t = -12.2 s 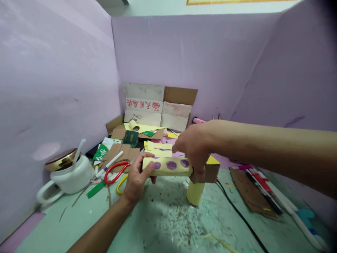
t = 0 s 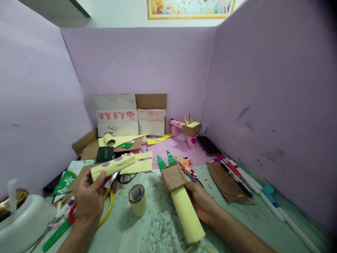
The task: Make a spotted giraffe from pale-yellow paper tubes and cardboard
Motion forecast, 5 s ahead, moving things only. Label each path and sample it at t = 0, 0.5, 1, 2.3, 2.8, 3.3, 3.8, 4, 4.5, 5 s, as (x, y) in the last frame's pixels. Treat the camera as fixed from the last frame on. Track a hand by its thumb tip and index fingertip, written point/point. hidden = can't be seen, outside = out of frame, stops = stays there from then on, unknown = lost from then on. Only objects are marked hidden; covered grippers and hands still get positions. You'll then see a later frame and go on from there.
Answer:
yellow tube with purple spots: (113, 167) (164, 215) (193, 168) (142, 188) (141, 184) (152, 187) (154, 219) (144, 194) (141, 194) (139, 187)
cardboard giraffe head with green ears on yellow tube: (177, 188) (166, 182) stops
colorful patterned hot glue gun: (184, 164) (184, 164) hidden (182, 163) (202, 146) (191, 161) (182, 176) (193, 158) (187, 165) (183, 179)
left hand: (106, 168)/(101, 166) (142, 221)/(134, 194) (156, 220)/(149, 208) (143, 189)/(141, 190) (140, 188)/(139, 187) (139, 202)/(142, 186) (162, 250)/(173, 213) (153, 213)/(152, 193) (145, 202)/(147, 186) (139, 197)/(140, 180)
right hand: (176, 182)/(172, 183) (194, 197)/(178, 179) (206, 174)/(195, 168) (184, 171)/(190, 172) (186, 164)/(193, 162) (172, 184)/(176, 178) (169, 205)/(169, 193) (180, 180)/(176, 171) (181, 185)/(185, 191) (178, 199)/(187, 209)

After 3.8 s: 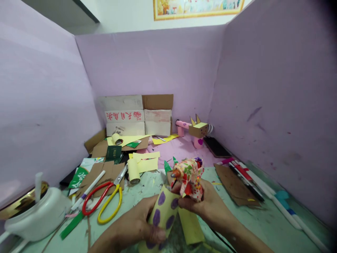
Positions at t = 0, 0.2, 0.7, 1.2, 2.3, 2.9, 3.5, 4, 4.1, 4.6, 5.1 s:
yellow tube with purple spots: (162, 216) (151, 192) (149, 192) (146, 186) (146, 186) (147, 187) (147, 188) (147, 191) stops
colorful patterned hot glue gun: (189, 176) (200, 159) (190, 168) (185, 183) (181, 195) (181, 196) (180, 199) (180, 200) (180, 200) (180, 195) (180, 194)
left hand: (170, 247)/(180, 213) (161, 211)/(159, 192) (152, 200)/(154, 185) (146, 195)/(147, 179) (144, 195)/(146, 180) (144, 193)/(146, 180) (145, 191)/(146, 181) (146, 193)/(148, 182) stops
right hand: (177, 204)/(176, 193) (187, 181)/(183, 172) (189, 185)/(192, 192) (185, 199)/(194, 209) (183, 207)/(178, 197) (183, 208)/(180, 204) (183, 210)/(181, 209) (182, 211)/(180, 205) (183, 211)/(179, 204) (181, 208)/(179, 205) (182, 205)/(183, 209)

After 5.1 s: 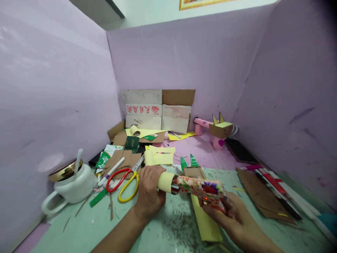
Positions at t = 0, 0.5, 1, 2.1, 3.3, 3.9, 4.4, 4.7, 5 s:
yellow tube with purple spots: (166, 182) (166, 182) (166, 182) (161, 177) stops
colorful patterned hot glue gun: (201, 189) (203, 184) (204, 184) (202, 185) (204, 188) (205, 192) (204, 197) stops
left hand: (163, 182)/(167, 174) (162, 183)/(166, 174) (162, 183)/(166, 174) (159, 177)/(162, 169) stops
right hand: (202, 200)/(201, 205) (202, 197)/(194, 188) (202, 197)/(196, 193) (202, 198)/(197, 195) (203, 201)/(199, 202) (201, 204)/(196, 201) (200, 209)/(197, 206) (200, 212)/(200, 209) (202, 211)/(195, 202)

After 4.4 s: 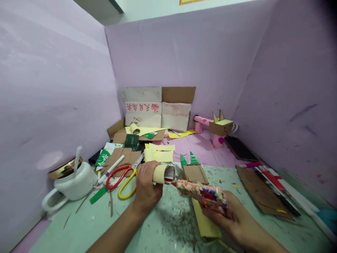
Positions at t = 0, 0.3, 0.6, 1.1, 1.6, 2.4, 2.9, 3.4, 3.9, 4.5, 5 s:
yellow tube with purple spots: (161, 174) (162, 175) (162, 175) (163, 177) (163, 177) (164, 179) (166, 180) (166, 181) (164, 179) (164, 178) (162, 176)
colorful patterned hot glue gun: (203, 194) (203, 197) (202, 196) (201, 198) (201, 198) (202, 195) (203, 189) (204, 188) (207, 182) (205, 183) (204, 187)
left hand: (158, 175)/(161, 167) (159, 175)/(162, 167) (159, 176)/(163, 168) (159, 177)/(164, 168) (159, 178)/(163, 168) (160, 179)/(165, 170) (163, 181)/(167, 172) (163, 181)/(167, 172) (160, 179)/(165, 170) (159, 178)/(164, 169) (159, 175)/(162, 167)
right hand: (199, 206)/(197, 202) (199, 208)/(199, 205) (201, 207)/(194, 198) (199, 212)/(203, 215) (197, 213)/(202, 218) (200, 211)/(199, 213) (201, 202)/(204, 212) (201, 201)/(202, 208) (204, 197)/(211, 205) (202, 198)/(204, 203) (201, 202)/(202, 207)

